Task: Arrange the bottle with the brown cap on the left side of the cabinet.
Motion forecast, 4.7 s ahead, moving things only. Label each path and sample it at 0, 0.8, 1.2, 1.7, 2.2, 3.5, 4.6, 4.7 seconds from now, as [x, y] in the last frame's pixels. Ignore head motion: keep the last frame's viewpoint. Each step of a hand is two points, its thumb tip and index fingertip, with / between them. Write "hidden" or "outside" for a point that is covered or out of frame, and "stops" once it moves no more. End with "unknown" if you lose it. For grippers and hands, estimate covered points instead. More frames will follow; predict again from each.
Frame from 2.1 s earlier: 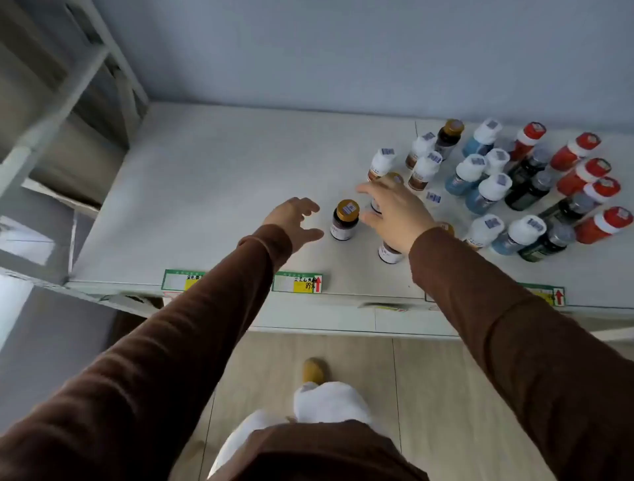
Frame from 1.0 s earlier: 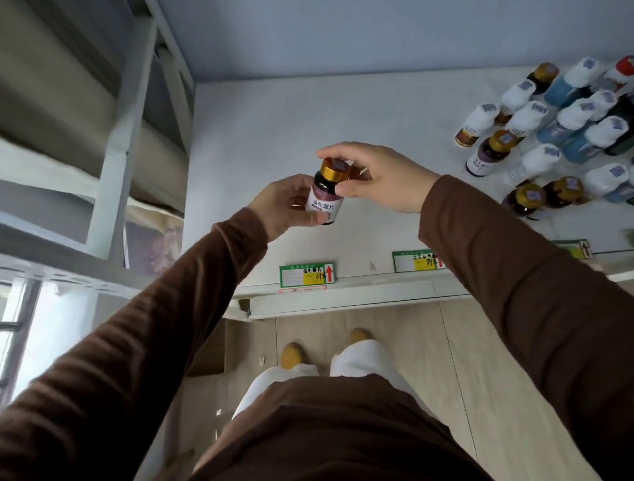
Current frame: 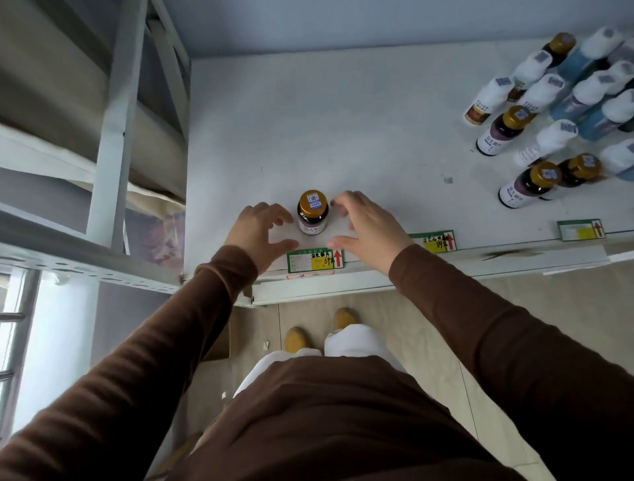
dark bottle with brown cap: [504, 130] [504, 130] [504, 130] [501, 129] [521, 114] [304, 169] stops
left hand: [294, 241]/[290, 224] [295, 232]/[285, 211] [424, 144]/[423, 119] [506, 153]/[484, 133] [523, 136]/[513, 119] [268, 179]/[264, 154] [475, 155]/[473, 133] [498, 168]/[494, 146]
right hand: [329, 242]/[335, 207] [356, 235]/[371, 217] [517, 130]/[511, 116] [525, 131]/[511, 104] [547, 99]/[529, 82] [301, 175]/[299, 152] [530, 142]/[524, 129] [555, 147]/[544, 136]

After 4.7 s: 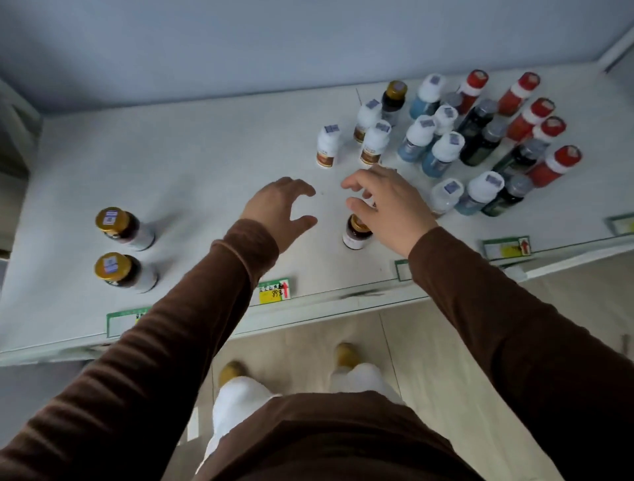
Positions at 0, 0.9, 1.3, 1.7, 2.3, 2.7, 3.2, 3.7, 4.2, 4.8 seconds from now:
dark bottle with brown cap: [358, 230] [359, 193] [287, 161] [160, 152] [128, 187] stops
dark bottle with brown cap: [399, 217] [399, 217] [399, 217] [399, 217] [399, 217] [399, 217] [399, 217] [399, 217] [398, 212] [392, 181]
left hand: [312, 218]/[311, 196] [357, 216]/[351, 198] [306, 194]/[271, 168] [109, 161]/[105, 143] [103, 190]/[101, 175] [85, 175]/[86, 161] [169, 178]/[170, 155] [364, 220]/[357, 198] [405, 235]/[388, 219] [395, 207]/[381, 187]
right hand: [351, 198]/[346, 187] [368, 174]/[352, 162] [297, 149]/[282, 128] [150, 148]/[145, 125] [116, 189]/[115, 168] [117, 183]/[108, 148] [212, 182]/[216, 164] [414, 204]/[407, 191] [406, 222]/[398, 198] [410, 164]/[393, 142]

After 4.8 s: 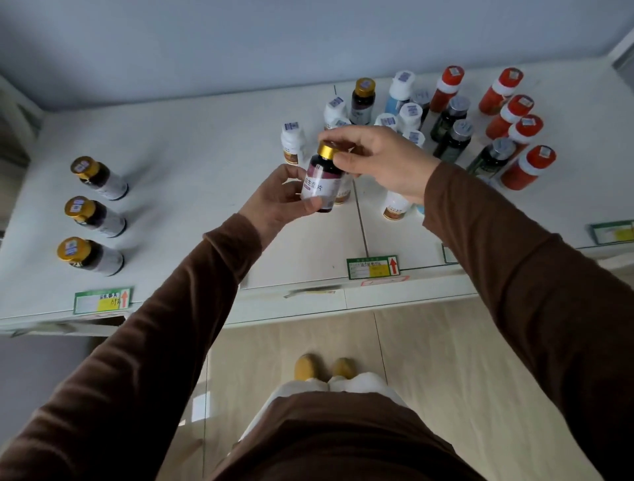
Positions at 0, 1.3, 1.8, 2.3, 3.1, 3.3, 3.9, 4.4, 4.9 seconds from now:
dark bottle with brown cap: [322, 178] [100, 137] [103, 145] stops
dark bottle with brown cap: [363, 101] [363, 101] [363, 101] [363, 101] [363, 101] [363, 101] [362, 100] [366, 52] [302, 41]
left hand: [320, 203]/[311, 183] [69, 149]/[72, 135] [80, 156]/[80, 142] [120, 126]/[121, 109] [349, 153]/[347, 135] [358, 118]/[355, 103] [352, 115]/[357, 103] [357, 58]/[362, 70] [299, 73]/[292, 49]
right hand: [334, 160]/[320, 138] [87, 133]/[85, 114] [91, 147]/[88, 125] [155, 134]/[159, 125] [397, 139]/[391, 134] [402, 112]/[397, 109] [365, 93]/[358, 75] [371, 18]/[377, 32] [312, 19]/[305, 7]

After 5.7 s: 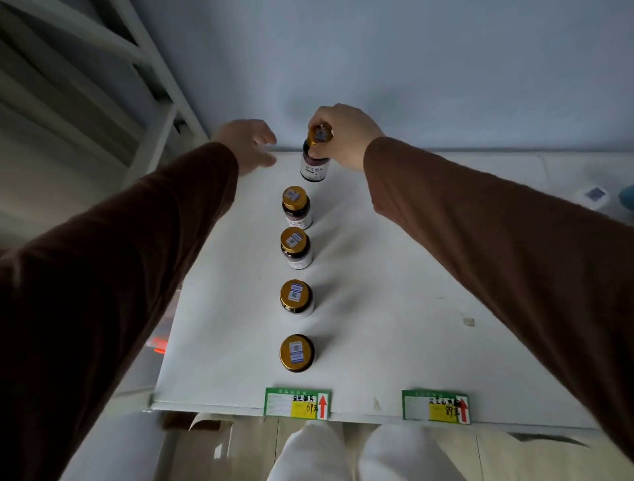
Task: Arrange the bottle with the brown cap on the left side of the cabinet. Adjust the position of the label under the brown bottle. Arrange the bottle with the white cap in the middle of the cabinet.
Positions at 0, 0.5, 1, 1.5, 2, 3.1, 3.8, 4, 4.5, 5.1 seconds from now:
dark bottle with brown cap: [316, 154] [299, 167] stops
white bottle with white cap: [596, 299] [596, 299] [596, 299] [596, 299] [596, 299] [596, 299] [596, 299] [596, 299] [594, 293] outside
left hand: [275, 160]/[273, 145] [274, 174]/[271, 161] [284, 157]/[283, 140] [447, 302]/[441, 272] [432, 413]/[411, 382] [426, 406]/[405, 386] [564, 378]/[551, 346] [598, 349]/[578, 319] [607, 312]/[569, 295] outside
right hand: [312, 149]/[311, 129] [292, 165]/[293, 147] [333, 166]/[336, 148] [491, 315]/[489, 311] [478, 435]/[474, 449] [453, 410]/[433, 452] outside outside outside/[605, 281] outside

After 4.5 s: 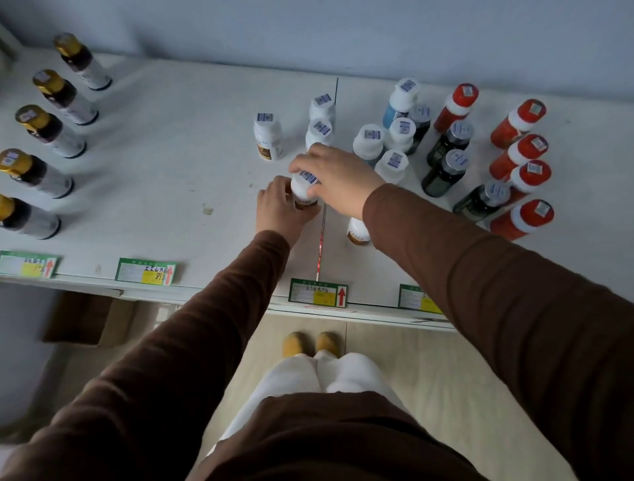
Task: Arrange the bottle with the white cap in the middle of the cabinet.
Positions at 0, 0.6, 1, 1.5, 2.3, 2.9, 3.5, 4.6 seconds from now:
white bottle with white cap: [304, 187] [293, 148] [245, 151] [142, 208] [151, 227] stops
white bottle with white cap: [267, 136] [267, 136] [267, 136] [267, 136] [267, 136] [266, 130] [265, 121] [146, 178]
left hand: [318, 207]/[296, 193] [280, 168]/[294, 162] [246, 185]/[241, 156] [120, 199]/[129, 170] [143, 182]/[152, 157] [256, 157]/[256, 132] [251, 139]/[267, 132] [121, 164]/[128, 138]
right hand: [313, 190]/[293, 170] [290, 112]/[289, 113] [239, 139]/[239, 124] [122, 211]/[120, 185] [120, 194]/[141, 179] [262, 121]/[256, 96] [258, 97]/[262, 93] [137, 177]/[135, 156]

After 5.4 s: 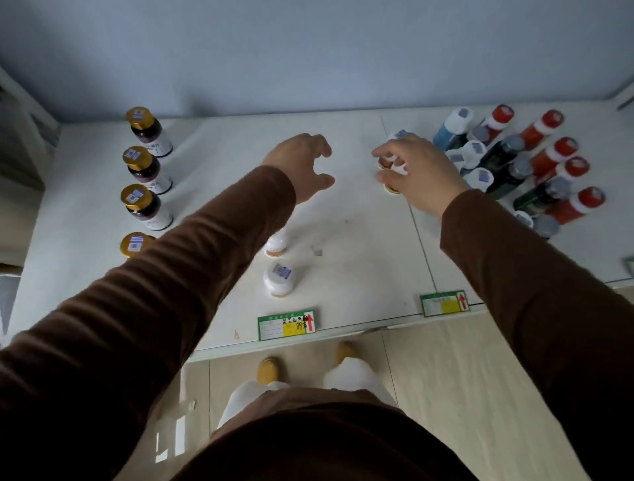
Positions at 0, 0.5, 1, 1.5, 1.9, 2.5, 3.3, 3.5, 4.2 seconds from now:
white bottle with white cap: [394, 181] [402, 174] [415, 163] [371, 138] [281, 184] [268, 196] [261, 193] stops
white bottle with white cap: [394, 147] [394, 147] [394, 147] [394, 147] [394, 147] [394, 147] [394, 147] [394, 146] [405, 129]
left hand: [331, 176]/[327, 152] [398, 194]/[383, 175] [413, 172]/[409, 169] [377, 169]/[362, 144] [250, 181]/[250, 164] [240, 195]/[239, 179] [379, 163]/[369, 144] [395, 167]/[379, 154] [405, 146]/[396, 140]
right hand: [378, 172]/[375, 155] [413, 170]/[396, 157] [422, 138]/[417, 138] [378, 127]/[372, 114] [282, 183]/[274, 162] [266, 197]/[260, 174] [406, 135]/[395, 119] [410, 145]/[390, 130] [411, 110]/[400, 106]

